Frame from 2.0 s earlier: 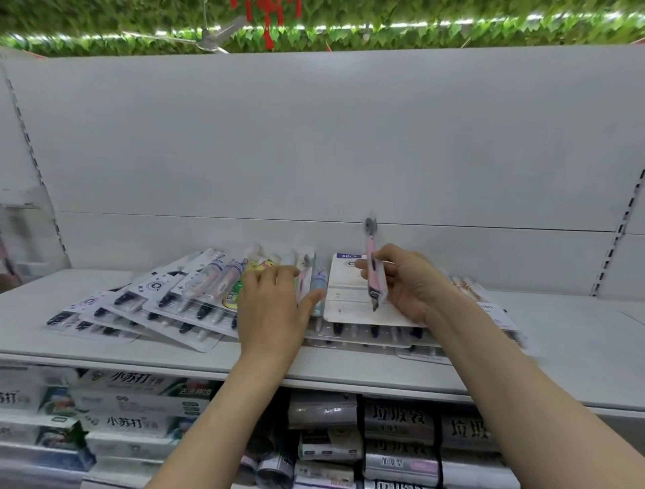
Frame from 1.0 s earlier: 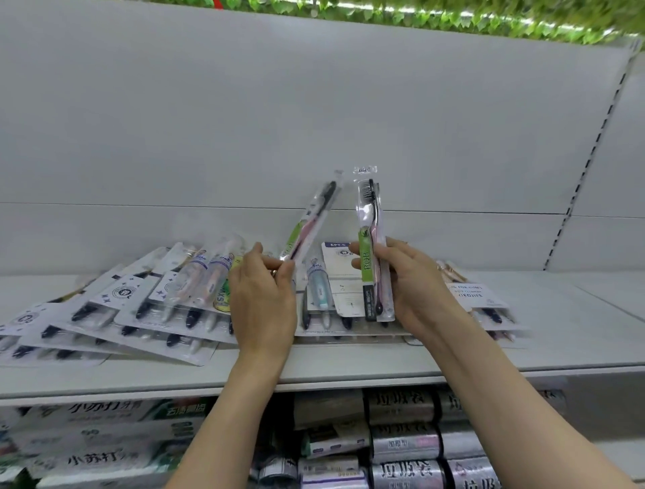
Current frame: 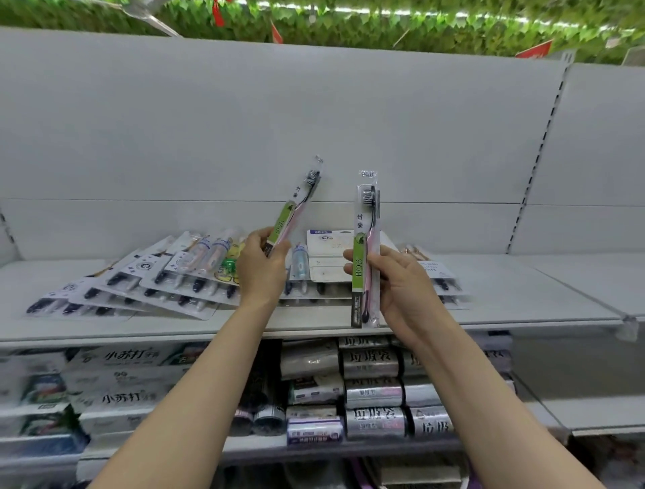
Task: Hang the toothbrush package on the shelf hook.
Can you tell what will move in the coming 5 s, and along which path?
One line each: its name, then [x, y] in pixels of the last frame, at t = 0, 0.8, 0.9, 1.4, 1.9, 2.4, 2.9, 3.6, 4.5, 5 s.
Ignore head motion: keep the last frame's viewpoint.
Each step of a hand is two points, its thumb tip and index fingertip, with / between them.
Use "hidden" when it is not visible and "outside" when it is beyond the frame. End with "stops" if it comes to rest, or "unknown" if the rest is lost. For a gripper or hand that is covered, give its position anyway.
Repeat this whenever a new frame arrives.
single pink and black toothbrush pack: [367, 250] [133, 292] [77, 299] outside outside outside outside hidden hidden hidden
single pink and black toothbrush pack: [294, 208] [45, 294] outside outside outside outside outside outside outside outside
left hand: [288, 239]/[276, 229] [37, 338]/[65, 342] outside outside outside outside outside outside outside outside
right hand: [371, 256]/[354, 249] [102, 315]/[110, 304] [28, 328]/[38, 314] outside outside outside outside outside outside outside

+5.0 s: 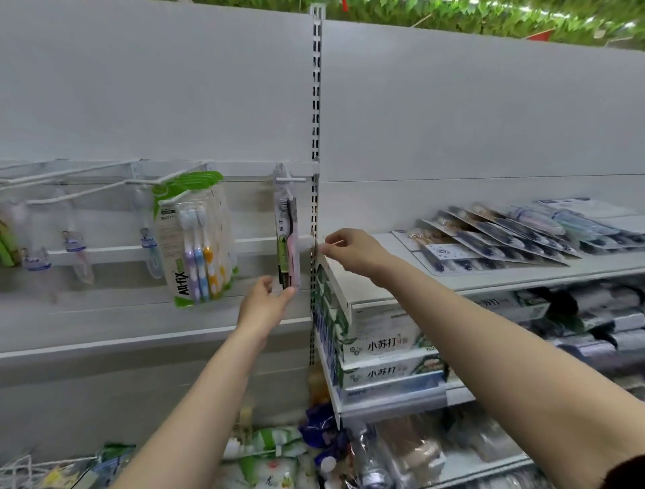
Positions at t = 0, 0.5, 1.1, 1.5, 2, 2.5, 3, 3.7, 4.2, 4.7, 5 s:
white six-pack of toothbrushes: [595, 208] [595, 208] [595, 208] [595, 208] [595, 208] [604, 205] outside [608, 209] [599, 223] [602, 220] [609, 210]
left hand: [294, 287]/[271, 277] [505, 301]/[482, 250] outside outside [644, 232]/[607, 221] outside/[637, 209] outside outside outside outside/[643, 233] outside
right hand: [318, 244]/[325, 242] [563, 285]/[547, 249] outside outside outside outside outside outside outside outside outside

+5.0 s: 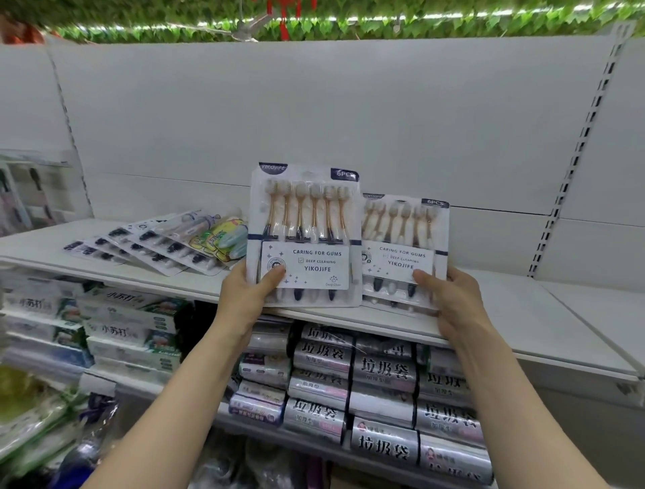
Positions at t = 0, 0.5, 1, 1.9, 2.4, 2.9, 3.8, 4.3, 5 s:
white six-pack of toothbrushes: [305, 235] [169, 264] outside outside outside outside outside outside outside
white six-pack of toothbrushes: [402, 252] [360, 217] [7, 263] outside outside outside outside outside outside
left hand: [282, 268]/[275, 258] [136, 317]/[132, 301] outside outside outside outside outside outside outside
right hand: [409, 279]/[415, 266] [363, 272]/[370, 265] outside outside outside outside outside outside outside

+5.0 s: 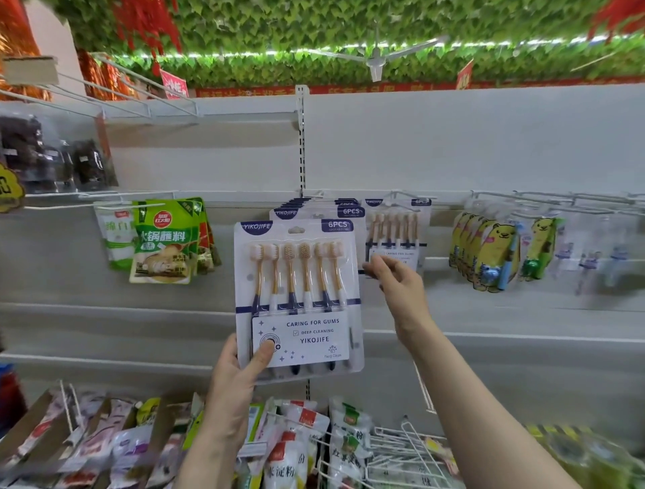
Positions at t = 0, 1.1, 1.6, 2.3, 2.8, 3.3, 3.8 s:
white six-pack of toothbrushes: [298, 299] [438, 267] [435, 259] [410, 243] [403, 240] stops
left hand: [275, 345]/[268, 326] [412, 303]/[378, 296] [406, 293]/[388, 298] [381, 268]/[361, 279] [380, 267]/[366, 278] [379, 266]/[369, 274] [421, 287]/[390, 278]
right hand: [372, 260]/[370, 259] [470, 230]/[470, 231] [456, 226]/[457, 225] [429, 220]/[437, 218] [424, 219]/[433, 218] [425, 218]/[433, 219] [445, 257]/[448, 266]

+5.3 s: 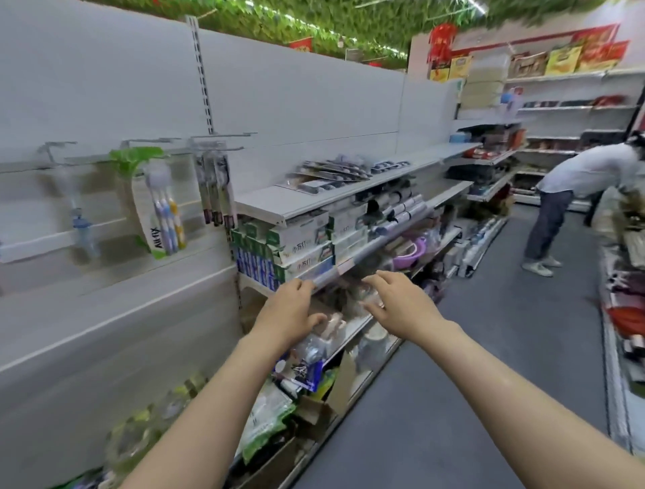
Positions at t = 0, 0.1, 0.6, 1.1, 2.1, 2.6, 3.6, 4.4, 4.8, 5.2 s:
white six-pack of toothbrushes: hidden hidden hidden [395, 158] [395, 158] [392, 162] [401, 141] [399, 143] [396, 147] [401, 140]
left hand: [326, 315]/[316, 287] [346, 294]/[336, 270] [393, 231]/[387, 219] [421, 198]/[413, 189] [391, 158]/[376, 157] [395, 166]/[379, 159] [395, 158]/[383, 156] [399, 156]/[376, 155] [398, 157]/[376, 155] [400, 156]/[378, 146]
right hand: [364, 301]/[366, 276] [377, 282]/[379, 260] [415, 223]/[414, 212] [440, 196]/[438, 187] [395, 155]/[390, 151] [397, 159]/[394, 157] [411, 141]/[408, 142] [407, 146]/[408, 144] [403, 152]/[401, 152] [406, 149]/[407, 149]

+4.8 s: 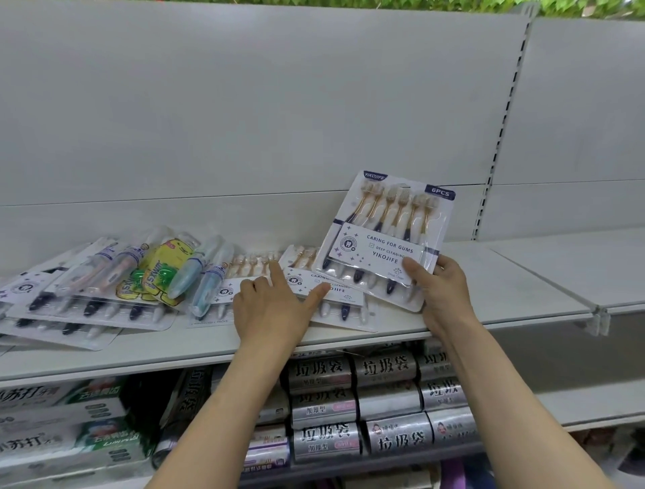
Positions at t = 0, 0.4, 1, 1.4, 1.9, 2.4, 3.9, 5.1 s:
white six-pack of toothbrushes: [385, 240] [402, 225] [424, 203] [414, 197] [25, 299] hidden hidden outside
white six-pack of toothbrushes: [322, 286] [319, 283] [307, 267] [252, 276] outside hidden hidden outside
left hand: [326, 283]/[270, 259] [334, 285]/[259, 239] [316, 290]/[248, 267] [252, 331]/[214, 319] outside unknown
right hand: [401, 262]/[416, 256] [411, 258]/[431, 251] [419, 253]/[433, 247] [413, 255]/[419, 243] [79, 353]/[100, 344] unknown

